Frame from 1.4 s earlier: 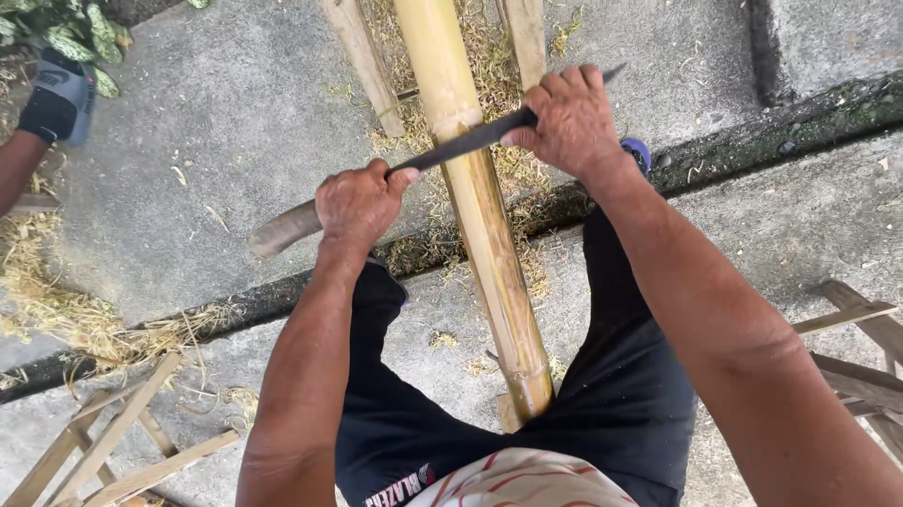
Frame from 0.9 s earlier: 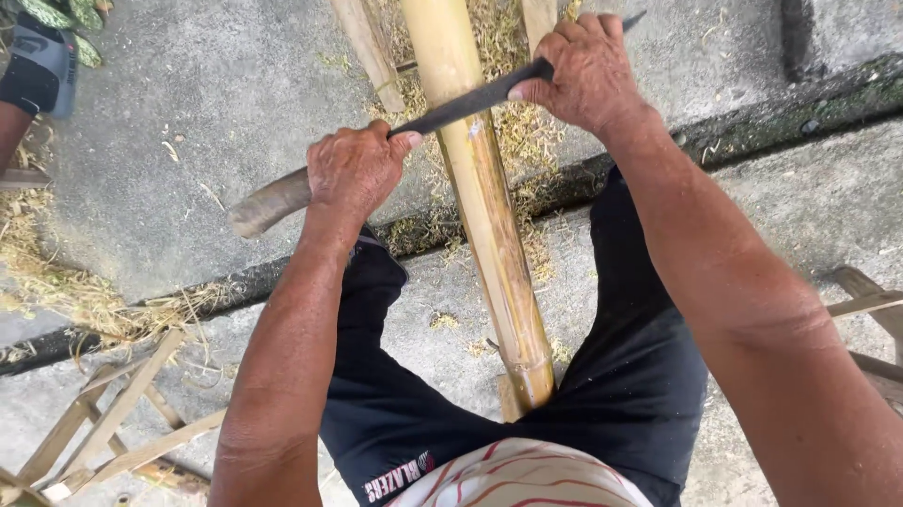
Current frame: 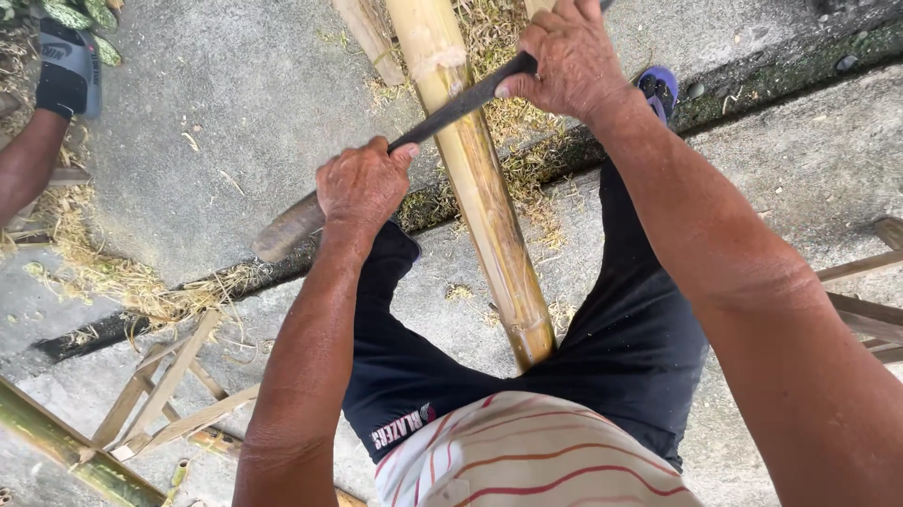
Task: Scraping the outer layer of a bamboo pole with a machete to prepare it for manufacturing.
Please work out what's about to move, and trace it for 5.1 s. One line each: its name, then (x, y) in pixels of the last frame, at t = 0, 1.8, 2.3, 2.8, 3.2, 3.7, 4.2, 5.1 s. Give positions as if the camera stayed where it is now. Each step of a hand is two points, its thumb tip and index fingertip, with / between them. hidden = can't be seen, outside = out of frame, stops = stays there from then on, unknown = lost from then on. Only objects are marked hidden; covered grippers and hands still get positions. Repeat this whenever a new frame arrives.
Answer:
machete with wooden handle: (437, 121) (414, 75) (458, 185) (481, 255) (461, 219) (421, 87) (464, 238) (426, 129)
left hand: (412, 144)/(386, 163) (393, 101)/(366, 118) (431, 206)/(406, 219) (460, 278)/(435, 283) (440, 236)/(413, 246) (400, 110)/(372, 129) (450, 247)/(419, 256) (412, 147)/(380, 167)

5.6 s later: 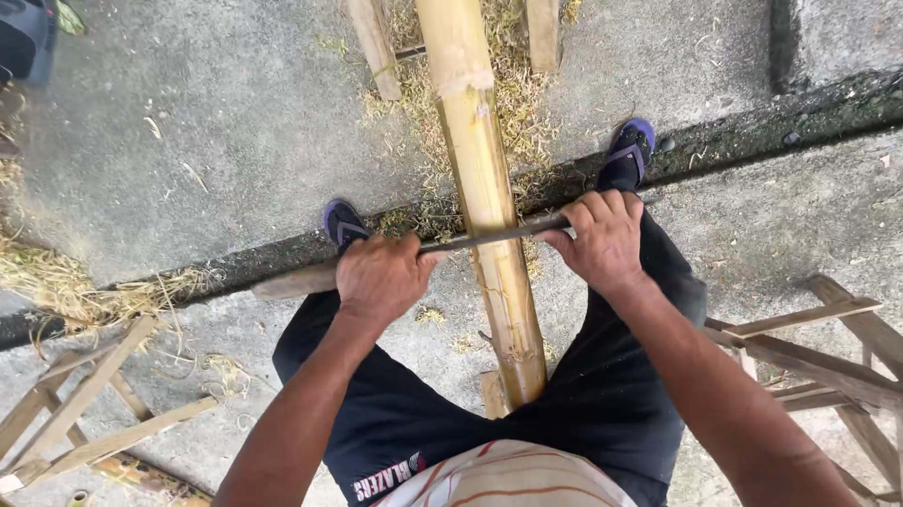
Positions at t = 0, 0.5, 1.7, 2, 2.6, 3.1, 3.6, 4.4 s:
machete with wooden handle: (454, 244) (448, 189) (438, 109) (450, 173) (458, 192) (456, 245) (474, 298) (450, 260)
left hand: (442, 249)/(403, 260) (428, 203)/(394, 222) (405, 138)/(371, 156) (438, 189)/(403, 202) (438, 214)/(405, 231) (441, 256)/(410, 263) (446, 302)/(417, 310) (439, 274)/(409, 282)
right hand: (533, 231)/(565, 207) (519, 178)/(559, 154) (497, 107)/(541, 74) (528, 163)/(566, 132) (525, 192)/(559, 165) (533, 236)/(564, 209) (533, 286)/(562, 264) (523, 247)/(550, 220)

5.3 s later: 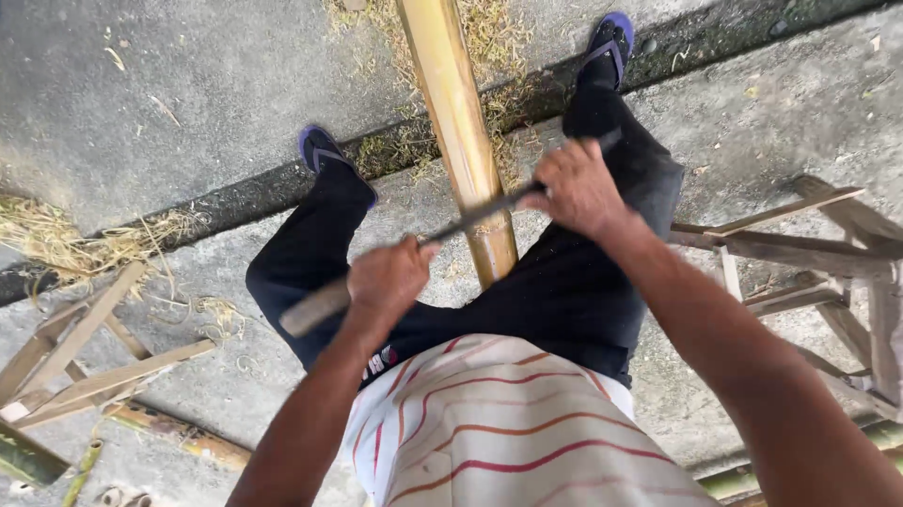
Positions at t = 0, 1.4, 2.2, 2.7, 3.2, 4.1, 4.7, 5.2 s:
machete with wooden handle: (451, 230) (437, 205) (437, 222) (421, 177) (423, 180) (428, 200) (425, 167) (443, 230)
left hand: (432, 236)/(407, 247) (419, 223)/(396, 227) (418, 240)/(396, 246) (406, 204)/(381, 212) (409, 202)/(386, 208) (405, 208)/(384, 201) (405, 191)/(384, 197) (427, 247)/(409, 249)
right hand: (515, 197)/(540, 169) (508, 188)/(530, 159) (507, 203)/(527, 170) (492, 163)/(514, 131) (493, 167)/(520, 135) (493, 183)/(513, 151) (487, 152)/(513, 121) (555, 293)/(570, 250)

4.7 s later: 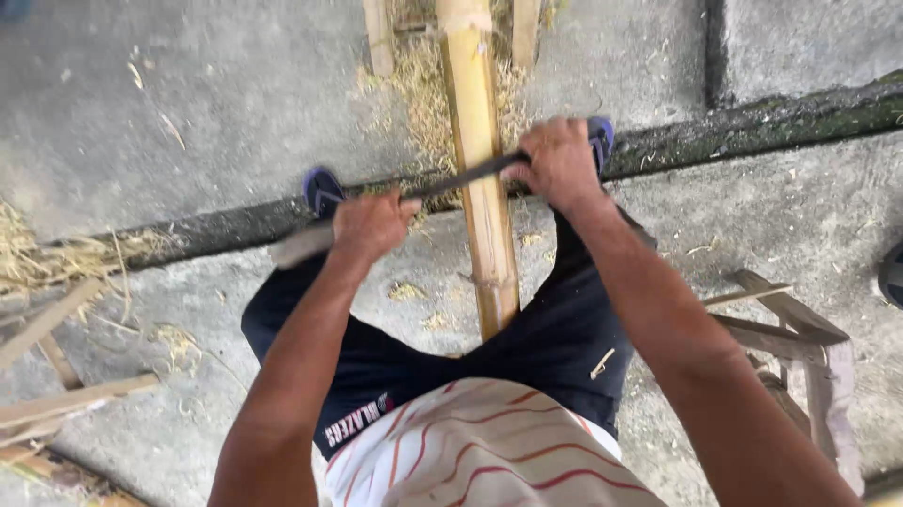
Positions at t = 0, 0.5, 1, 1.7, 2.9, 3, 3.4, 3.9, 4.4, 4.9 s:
machete with wooden handle: (442, 184) (454, 246) (330, 245) (295, 258) (294, 267) (295, 253) (406, 146) (424, 132) (428, 105) (442, 104)
thick yellow bamboo pole: (476, 127) (476, 127) (476, 127) (476, 127) (447, 105) (445, 96) (461, 99) stops
left hand: (421, 205)/(396, 209) (439, 261)/(417, 262) (347, 271)/(347, 283) (310, 279)/(315, 299) (307, 280)/(310, 305) (309, 272)/(311, 296) (382, 195)/(379, 179) (376, 182)/(337, 139) (350, 144)/(333, 129) (359, 135)/(337, 121)
right hand: (502, 177)/(528, 151) (564, 315)/(581, 275) (571, 362)/(578, 331) (451, 208)/(462, 161) (443, 157)/(448, 129) (443, 156)/(448, 127) (530, 62)/(521, 65) (548, 56)/(540, 72) (597, 30)/(570, 28) (610, 16)/(580, 10)

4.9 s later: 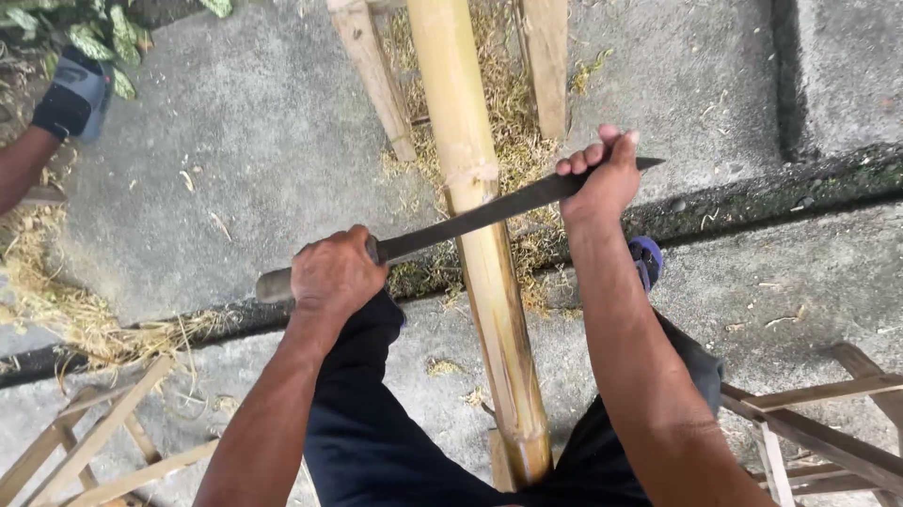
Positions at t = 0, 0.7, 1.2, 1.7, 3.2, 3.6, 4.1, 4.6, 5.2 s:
machete with wooden handle: (463, 223) (465, 179) (468, 170) (465, 174) (472, 214) (471, 193) (461, 150) (471, 180) (465, 135)
left hand: (383, 257)/(362, 244) (380, 200)/(367, 209) (383, 258)/(368, 258) (380, 235)/(366, 218) (380, 223)/(374, 220) (401, 237)/(374, 242) (388, 231)/(376, 202) (389, 239)/(377, 223) (393, 216)/(377, 199)
right hand: (640, 122)/(605, 120) (639, 102)/(609, 100) (632, 114)/(604, 113) (641, 116)/(609, 111) (648, 105)/(620, 105) (656, 103)/(619, 98) (608, 19)/(602, 25) (606, 75)/(623, 71) (567, 21)/(578, 24)

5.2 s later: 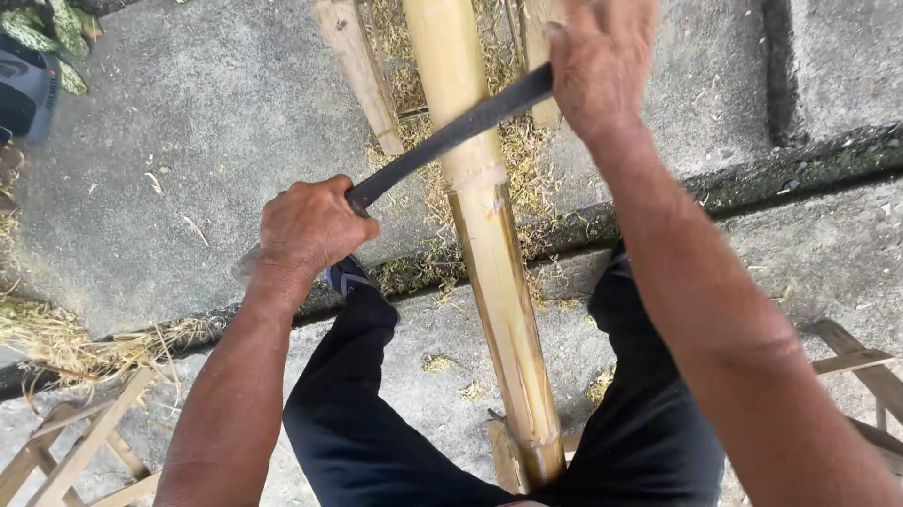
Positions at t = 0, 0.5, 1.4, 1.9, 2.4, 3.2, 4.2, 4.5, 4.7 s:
machete with wooden handle: (444, 139) (438, 191) (447, 185) (419, 235) (331, 258) (351, 266) (344, 275) (349, 276) (341, 274)
thick yellow bamboo pole: (487, 239) (487, 239) (487, 239) (487, 239) (476, 257) (455, 270) (434, 268) (449, 257) (456, 259)
left hand: (371, 229)/(351, 210) (365, 240)/(347, 226) (376, 248)/(363, 229) (429, 336)/(413, 326) (390, 320)/(385, 322) (413, 335)/(408, 339) (403, 341)/(399, 342) (405, 333)/(401, 333) (399, 330)/(395, 331)
right hand: (553, 14)/(563, 16) (553, 83)/(551, 122) (525, 74)/(550, 109) (491, 275)/(523, 212) (450, 176)/(518, 100) (451, 304)/(501, 254) (439, 290)/(483, 229) (454, 285)/(496, 225) (457, 290)/(501, 233)

